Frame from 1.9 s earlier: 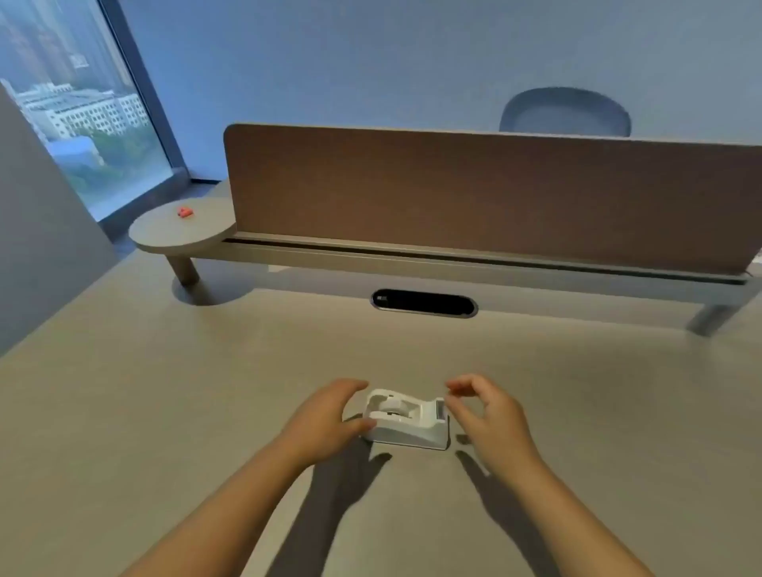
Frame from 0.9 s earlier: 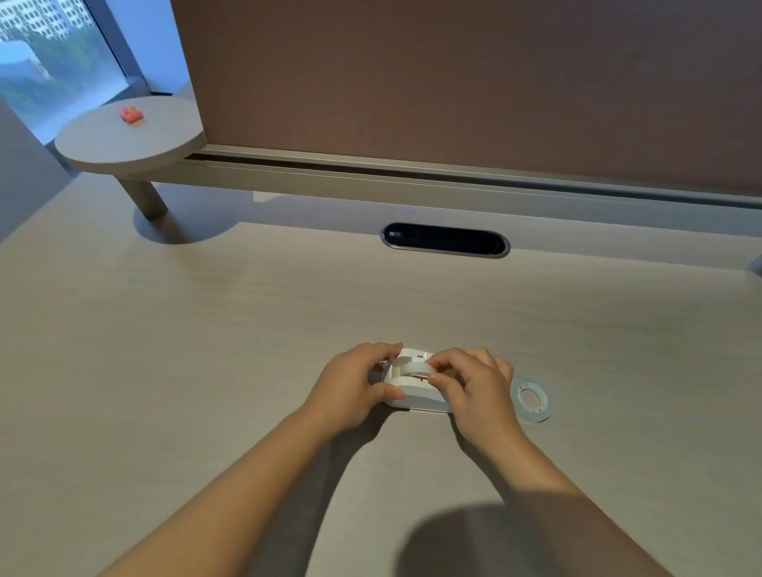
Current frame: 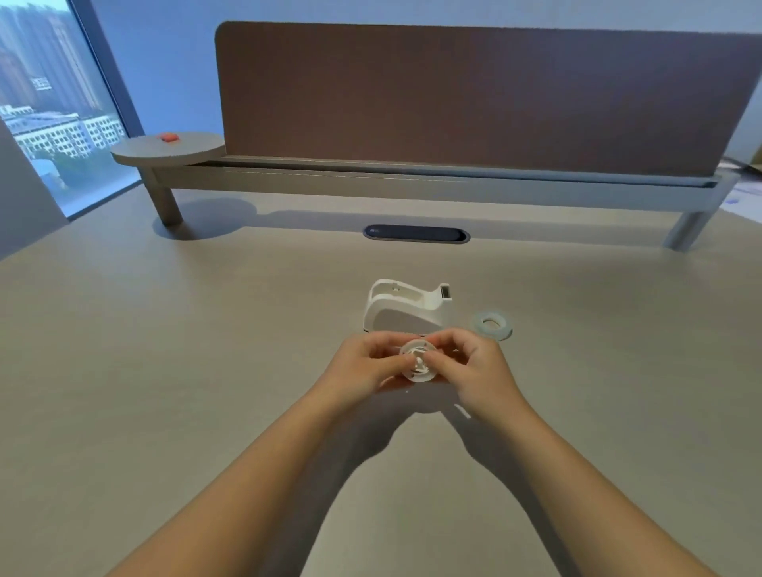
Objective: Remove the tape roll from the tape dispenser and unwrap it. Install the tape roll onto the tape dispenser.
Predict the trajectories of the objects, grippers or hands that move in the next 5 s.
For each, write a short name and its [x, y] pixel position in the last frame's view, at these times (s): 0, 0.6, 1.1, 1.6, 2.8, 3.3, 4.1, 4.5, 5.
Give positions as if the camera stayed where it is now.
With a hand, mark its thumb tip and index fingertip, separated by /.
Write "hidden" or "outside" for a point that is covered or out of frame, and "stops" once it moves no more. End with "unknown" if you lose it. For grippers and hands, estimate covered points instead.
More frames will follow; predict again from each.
white empty tape roll: [419, 360] [466, 394] [460, 386] stops
white plastic dispenser spindle: [419, 362] [410, 372] [451, 360] [557, 352] [441, 326] [438, 334] [435, 343] [434, 351] [432, 350]
translucent greenish tape roll: [492, 325] [492, 325] [492, 325] [496, 326] [427, 331] [427, 335] [434, 339] [433, 346] [431, 346]
left hand: [421, 356]/[435, 343] [415, 370]/[418, 364] [444, 348]/[452, 357] [502, 322]/[498, 303] [420, 321]/[443, 320] [424, 326]/[443, 330] [427, 322]/[447, 321] [433, 344]/[437, 340] [430, 338]/[439, 333]
right hand: [415, 348]/[414, 347] [469, 374]/[471, 375] [447, 363]/[443, 334] [540, 347]/[554, 335] [437, 322]/[441, 296] [429, 332]/[433, 312] [437, 327]/[433, 322] [434, 334]/[440, 341] [430, 332]/[438, 342]

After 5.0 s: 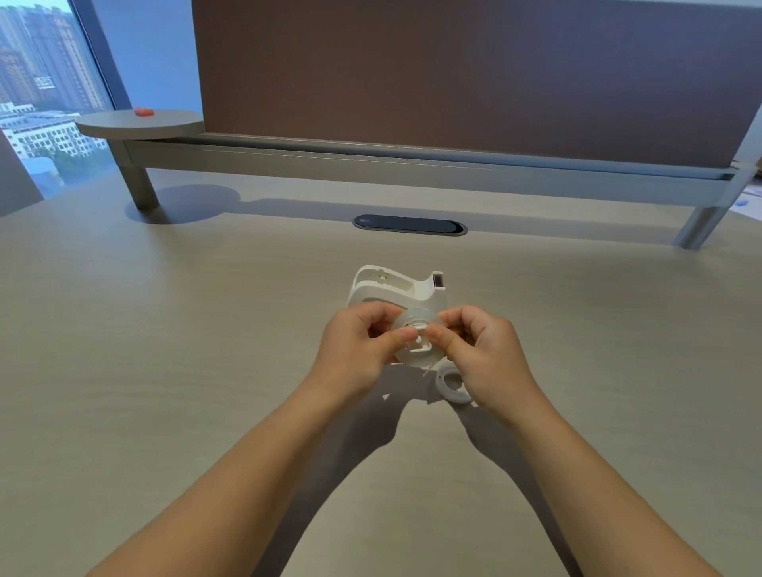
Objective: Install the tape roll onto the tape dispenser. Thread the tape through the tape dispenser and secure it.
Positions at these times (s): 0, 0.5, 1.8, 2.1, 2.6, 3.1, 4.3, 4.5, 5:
white plastic dispenser spindle: [419, 339] [401, 324] [422, 327] [411, 329] [406, 323] [388, 256] [387, 284] stops
translucent greenish tape roll: [419, 337] [405, 330] [431, 321] [411, 324] [404, 316] [387, 247] [389, 275] stops
left hand: [418, 326]/[428, 319] [402, 314]/[409, 308] [427, 309]/[433, 327] [410, 311]/[422, 308] [407, 315]/[410, 308] [390, 242]/[393, 236] [374, 266]/[380, 263] [370, 265]/[371, 243] [361, 259]/[365, 250]
right hand: [418, 319]/[427, 330] [438, 314]/[417, 285] [422, 329]/[432, 318] [410, 321]/[414, 300] [405, 319]/[409, 307] [403, 276]/[419, 237] [396, 295]/[402, 273] [393, 262]/[396, 247] [387, 261]/[390, 266]

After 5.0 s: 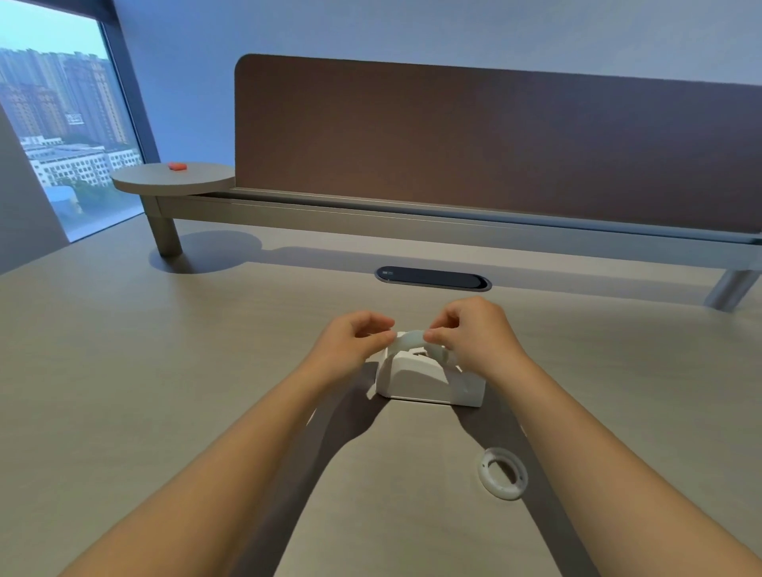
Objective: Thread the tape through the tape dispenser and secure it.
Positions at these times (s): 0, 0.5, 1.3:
left hand: [394, 327]/[397, 315] [429, 355]/[416, 321] [431, 365]/[419, 330]
right hand: [422, 330]/[424, 335] [474, 334]/[456, 343] [474, 347]/[499, 366]

